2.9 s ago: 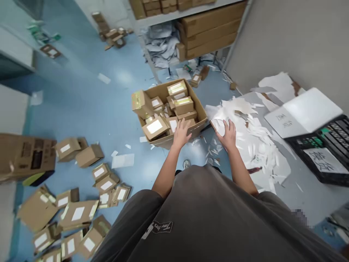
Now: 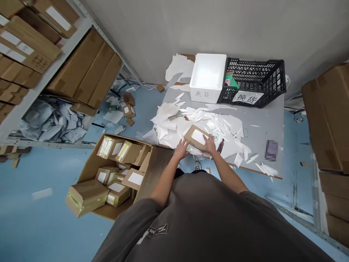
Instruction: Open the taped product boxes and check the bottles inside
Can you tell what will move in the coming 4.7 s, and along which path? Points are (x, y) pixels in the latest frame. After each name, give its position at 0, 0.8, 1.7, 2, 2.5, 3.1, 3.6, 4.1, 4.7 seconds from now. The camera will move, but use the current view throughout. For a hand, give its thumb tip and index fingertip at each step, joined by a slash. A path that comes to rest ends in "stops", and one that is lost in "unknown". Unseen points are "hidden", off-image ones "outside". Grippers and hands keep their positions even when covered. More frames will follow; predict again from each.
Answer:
small cardboard box with yellow tape and white label: (197, 138) (196, 132) (196, 129) (196, 130) (197, 129) (202, 134) (201, 139) (202, 138) (204, 135)
red and black utility knife: (220, 146) (220, 146) (220, 146) (220, 146) (220, 146) (220, 146) (220, 146) (219, 147) (207, 127)
left hand: (188, 153)/(190, 141) (195, 145)/(196, 136) (191, 130)/(192, 123) (193, 135)/(194, 126) (192, 135)/(194, 128) (198, 145)/(199, 130) (198, 142)/(195, 128) (197, 148)/(196, 127) (207, 144)/(198, 126)
right hand: (200, 149)/(204, 135) (200, 146)/(200, 137) (202, 132)/(207, 125) (200, 135)/(204, 126) (202, 137)/(205, 131) (205, 146)/(207, 134) (209, 138)/(210, 130) (218, 147)/(222, 146) (207, 130)/(208, 128)

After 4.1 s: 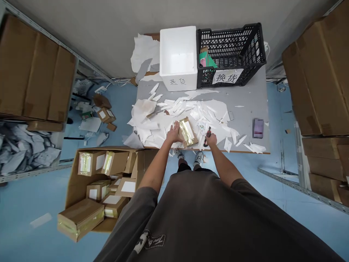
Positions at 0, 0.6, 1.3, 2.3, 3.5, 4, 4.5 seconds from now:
red and black utility knife: (207, 137) (190, 120) hidden (203, 126) (217, 148) (206, 139) (219, 130)
left hand: (184, 143)/(179, 121) (193, 138)/(181, 120) (196, 137)/(184, 121) (189, 139)/(193, 133) (194, 137)/(193, 126) (193, 133)/(192, 124) (193, 132)/(192, 125)
right hand: (207, 136)/(210, 135) (191, 124)/(191, 120) (203, 145)/(202, 140) (199, 129)/(203, 127) (211, 145)/(213, 147) (203, 142)/(204, 139) (221, 132)/(223, 130)

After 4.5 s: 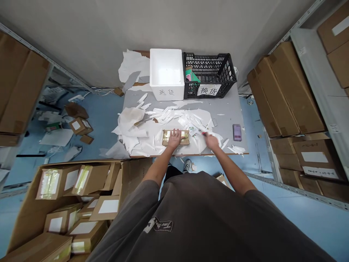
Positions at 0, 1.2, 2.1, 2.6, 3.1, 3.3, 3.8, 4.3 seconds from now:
small cardboard box with yellow tape and white label: (176, 138) (176, 138) (168, 136) (165, 140) stops
red and black utility knife: (206, 135) hidden (183, 139) (178, 130) (183, 134) (187, 142) (184, 141) (183, 144)
left hand: (183, 138)/(181, 132) (182, 138)/(180, 131) (170, 142)/(164, 135) (170, 148)/(173, 139) stops

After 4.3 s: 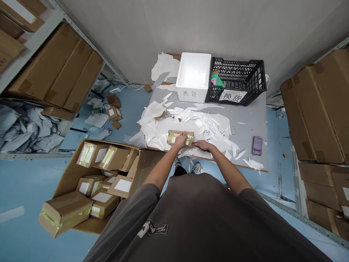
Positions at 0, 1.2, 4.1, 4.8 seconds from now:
small cardboard box with yellow tape and white label: (181, 138) (181, 139) (187, 134) (185, 134)
red and black utility knife: (196, 145) (199, 143) (194, 145) (188, 128)
left hand: (185, 148)/(187, 139) (186, 139)/(187, 133) (183, 142)/(182, 139) (185, 144)/(184, 128)
right hand: (194, 144)/(197, 147) (198, 144)/(198, 142) (191, 145)/(189, 140) (186, 129)/(187, 129)

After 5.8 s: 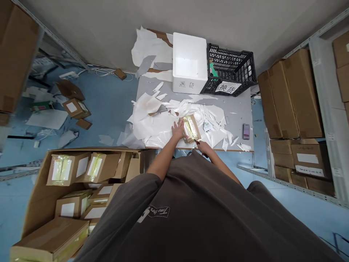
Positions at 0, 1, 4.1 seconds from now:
small cardboard box with yellow tape and white label: (191, 128) (181, 128) (181, 126)
red and black utility knife: (199, 145) (200, 134) hidden
left hand: (188, 138)/(184, 120) (185, 138)/(188, 131) (180, 140)/(182, 130)
right hand: (196, 145)/(197, 145) (197, 131)/(196, 132) unknown

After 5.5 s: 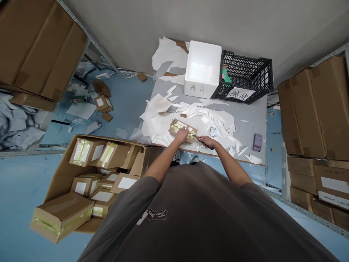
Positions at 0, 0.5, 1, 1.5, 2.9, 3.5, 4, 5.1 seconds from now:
red and black utility knife: (202, 141) (198, 147) (202, 142) (201, 139) hidden (220, 142) stops
left hand: (185, 143)/(189, 129) (186, 143)/(189, 133) (188, 134)/(188, 124) (188, 133)/(188, 125) (185, 131)/(185, 126) stops
right hand: (195, 138)/(198, 141) (193, 143)/(196, 146) (201, 141)/(200, 142) (198, 140)/(199, 137) unknown

